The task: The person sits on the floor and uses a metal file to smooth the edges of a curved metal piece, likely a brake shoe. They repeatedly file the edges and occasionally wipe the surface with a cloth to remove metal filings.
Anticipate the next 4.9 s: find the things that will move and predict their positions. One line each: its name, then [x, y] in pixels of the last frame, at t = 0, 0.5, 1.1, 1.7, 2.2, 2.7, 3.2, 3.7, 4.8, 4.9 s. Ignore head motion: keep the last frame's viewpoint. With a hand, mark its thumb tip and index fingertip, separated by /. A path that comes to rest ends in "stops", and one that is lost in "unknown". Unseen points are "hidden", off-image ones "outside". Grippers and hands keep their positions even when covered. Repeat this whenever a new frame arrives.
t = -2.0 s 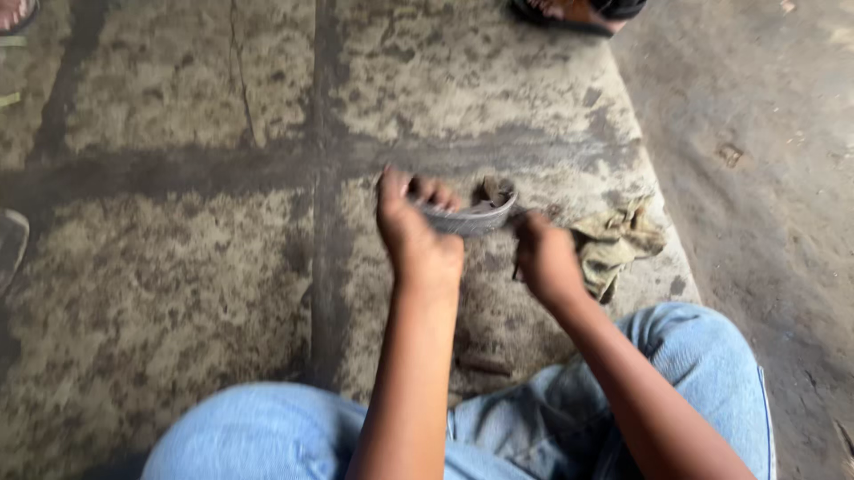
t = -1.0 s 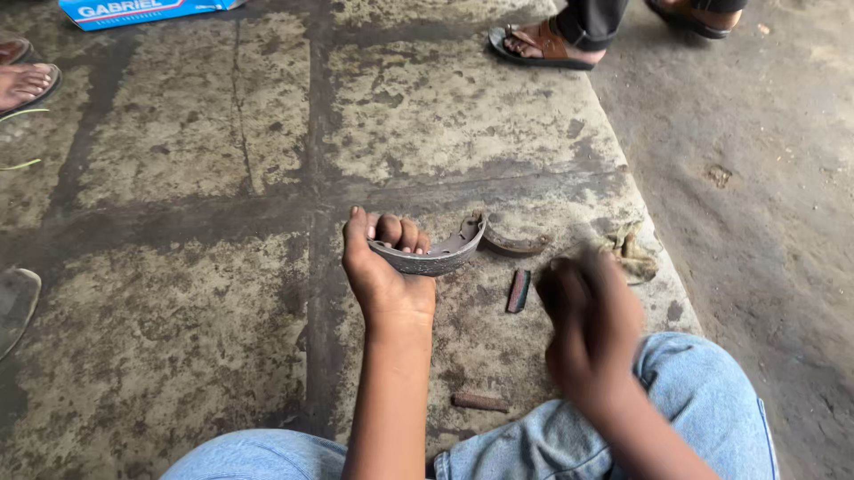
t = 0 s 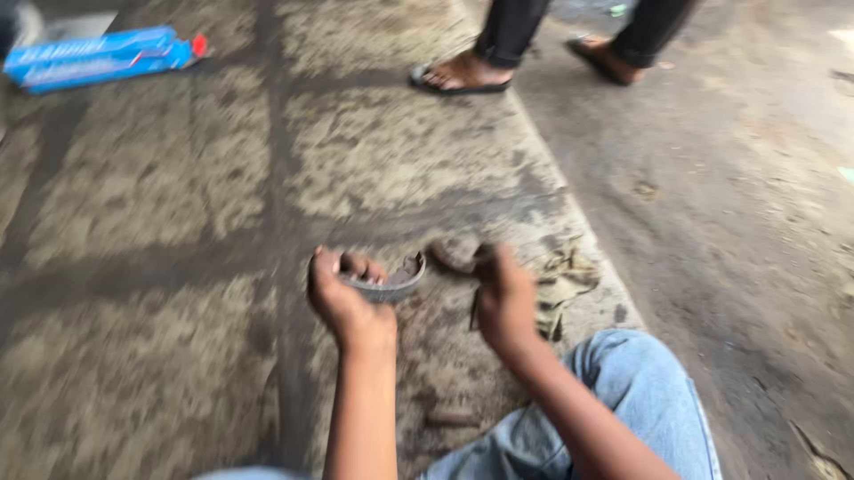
grey curved brake shoe: [384, 288] [375, 286] [379, 293] [391, 284] [392, 277] [371, 288] [382, 274] [407, 279] [417, 286] [416, 283]
flat metal file: [480, 280] [485, 248] [448, 258] [433, 282] [433, 302] [465, 240] [445, 320] [480, 279] [487, 269] [487, 267]
left hand: [325, 251]/[336, 270] [328, 250]/[336, 260] [323, 248]/[338, 261] [341, 241]/[358, 256] [339, 246]/[351, 251] [313, 245]/[335, 260] [335, 230]/[351, 247] [318, 231]/[346, 256] [346, 237]/[361, 264] [347, 241]/[365, 263]
right hand: [485, 266]/[483, 262] [468, 267]/[462, 267] [450, 271]/[454, 281] [438, 287]/[443, 290] [431, 290]/[433, 292] [462, 269]/[465, 268] [450, 328]/[457, 320] [500, 250]/[459, 268] [474, 257]/[465, 260] [472, 254]/[466, 262]

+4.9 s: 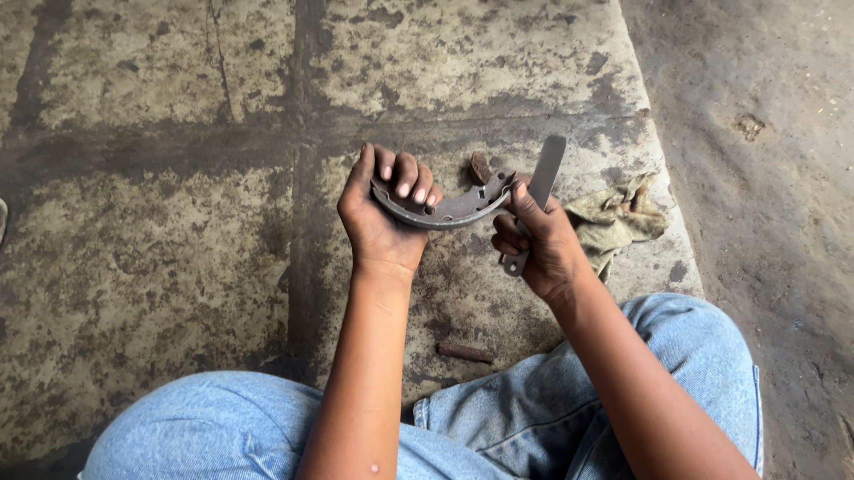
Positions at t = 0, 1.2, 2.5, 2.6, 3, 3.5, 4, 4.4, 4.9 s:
grey curved brake shoe: [444, 212] [502, 235] [486, 235] [480, 206] [472, 181] [463, 234] [447, 234] [448, 241] [448, 245]
flat metal file: [535, 203] [556, 189] [540, 198] [538, 203] [517, 205] [497, 199] [497, 210] [484, 226] [478, 236]
left hand: [364, 148]/[384, 179] [523, 216]/[505, 228] [501, 216]/[491, 218] [483, 193]/[481, 195] [459, 169]/[455, 158] [464, 203]/[459, 250] [435, 216]/[430, 248] [435, 230]/[435, 250] [433, 239]/[435, 260]
right hand: [520, 184]/[509, 192] [535, 181]/[526, 183] [533, 175]/[513, 196] [525, 180]/[507, 203] [515, 178]/[489, 208] [494, 198]/[501, 217] [494, 215]/[503, 212] [479, 223]/[487, 225] [471, 227]/[479, 238]

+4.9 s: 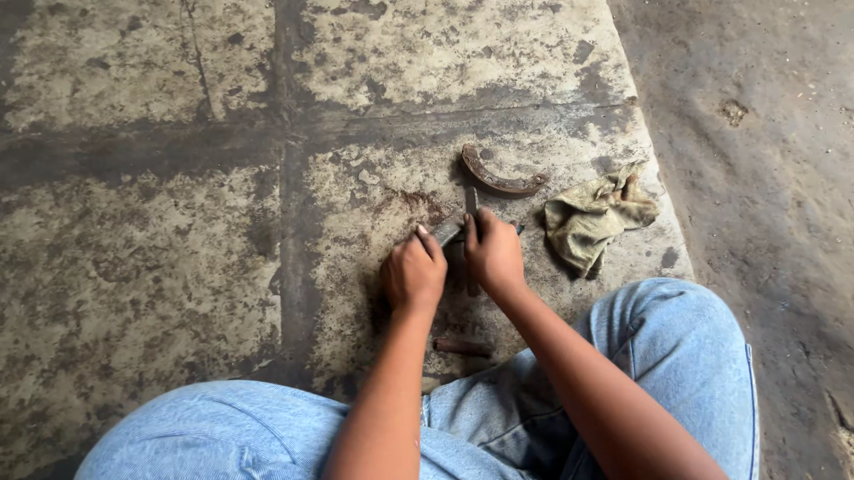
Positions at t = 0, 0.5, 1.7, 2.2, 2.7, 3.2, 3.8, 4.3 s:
grey curved brake shoe: [440, 236] [442, 243] [462, 229] stops
flat metal file: [471, 227] [466, 229] [483, 202] [486, 213] [476, 221] [480, 242] [486, 229] [484, 229]
left hand: [425, 230]/[426, 252] [435, 235]/[429, 245] [455, 227]/[454, 252] [449, 225]/[451, 250] stops
right hand: [464, 217]/[472, 228] [461, 217]/[472, 228] [483, 192]/[491, 164] [485, 204]/[498, 183] [480, 207]/[492, 187] [480, 212]/[493, 191] [488, 208]/[503, 190] [489, 210]/[506, 190]

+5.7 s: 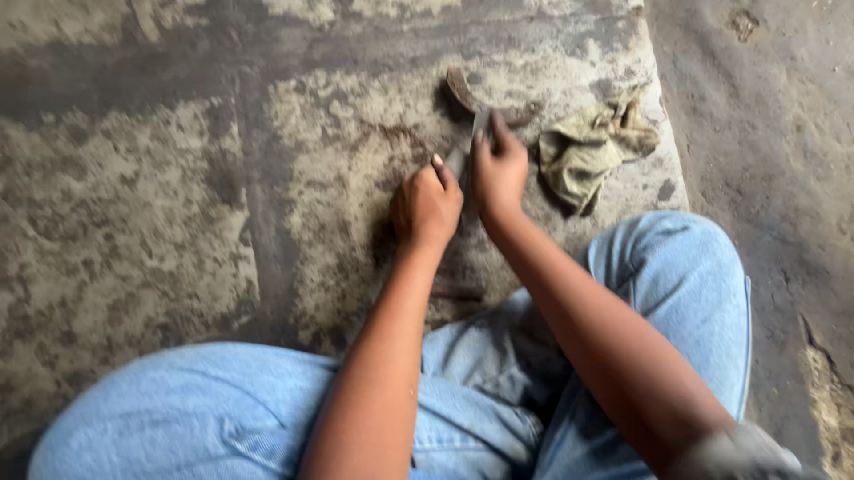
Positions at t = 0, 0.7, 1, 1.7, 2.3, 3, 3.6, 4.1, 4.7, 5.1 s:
grey curved brake shoe: [452, 167] [451, 169] [455, 168] [450, 166] [450, 160] [446, 160] [444, 155] [440, 149] [435, 161] [391, 162]
flat metal file: [475, 155] [474, 176] [498, 171] [476, 166] [472, 160] [469, 159] [465, 157] [458, 149] [483, 176] [459, 168]
left hand: [442, 161]/[441, 194] [441, 160]/[445, 190] [441, 160]/[445, 189] [438, 158]/[442, 187] [439, 150]/[442, 181] [436, 150]/[439, 178] [432, 146]/[436, 173] [429, 144]/[438, 175] [409, 138]/[411, 210] [372, 143]/[383, 186]
right hand: [475, 139]/[492, 115] [481, 148]/[496, 123] [504, 141]/[519, 119] [483, 143]/[495, 120] [475, 142]/[482, 112] [474, 135]/[485, 108] [462, 152]/[458, 103] [455, 156]/[452, 104] [486, 166]/[478, 149] [445, 168]/[442, 134]

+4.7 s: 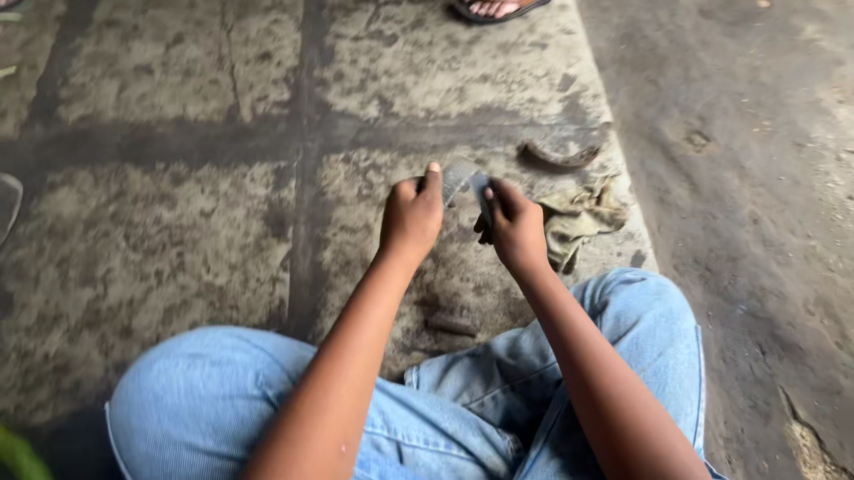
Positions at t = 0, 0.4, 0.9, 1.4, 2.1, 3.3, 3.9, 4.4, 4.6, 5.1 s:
grey curved brake shoe: [450, 183] [420, 197] [422, 202] [426, 204] [426, 211] [420, 213] [428, 210] stops
flat metal file: [484, 203] [469, 199] [448, 215] [428, 215] [451, 205] [440, 216] [472, 193] [455, 208] stops
left hand: [434, 166]/[431, 216] [408, 181]/[412, 216] [410, 195]/[417, 222] [410, 197]/[418, 222] [409, 200]/[417, 229] [420, 210]/[417, 225] [414, 199]/[418, 224] [413, 200]/[419, 229] [415, 198]/[422, 226] [420, 203]/[425, 231]
right hand: [486, 194]/[482, 185] [458, 198]/[458, 176] [447, 219]/[447, 220] [430, 223]/[425, 206] [446, 200]/[447, 194] [429, 216]/[435, 221] [472, 187]/[466, 200] [456, 201]/[459, 213] [453, 211]/[460, 224] [457, 203]/[463, 214]

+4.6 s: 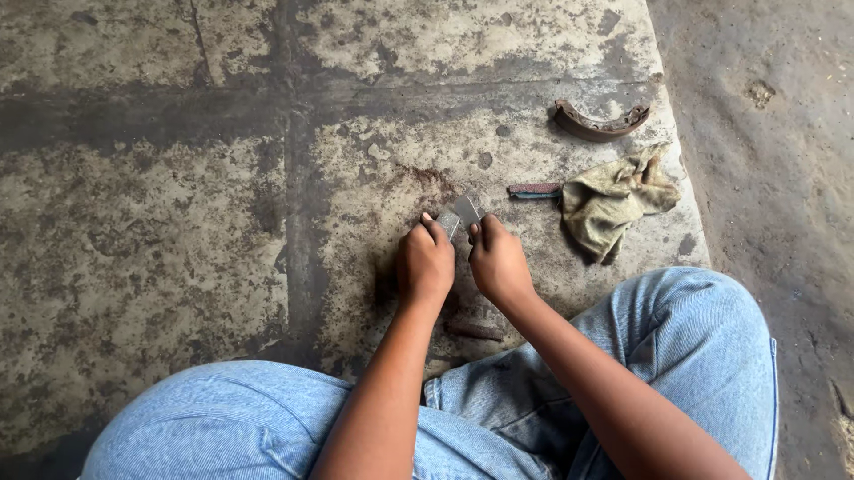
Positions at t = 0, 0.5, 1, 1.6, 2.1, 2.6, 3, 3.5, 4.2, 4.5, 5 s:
grey curved brake shoe: [444, 225] [452, 229] [451, 227] [453, 229] [460, 235] [456, 230] [459, 232] [458, 229] [462, 233] stops
flat metal file: [475, 227] [481, 222] [485, 241] [484, 231] [488, 225] [492, 250] [488, 238] [491, 254] [498, 254] [498, 257] [493, 245]
left hand: [430, 214]/[438, 243] [437, 220]/[443, 249] [436, 217]/[445, 246] [436, 219]/[444, 247] [446, 224]/[450, 254] [441, 222]/[448, 251] [443, 223]/[447, 249] [442, 218]/[446, 246] [446, 224]/[449, 259] stops
right hand: [476, 227]/[483, 240] [479, 212]/[485, 224] [485, 232]/[480, 246] [483, 224]/[479, 242] [485, 212]/[480, 230] [491, 237]/[486, 251] [487, 223]/[482, 241] [489, 241]/[486, 259] [494, 237]/[496, 258] [496, 241]/[495, 261] [492, 228]/[494, 254]

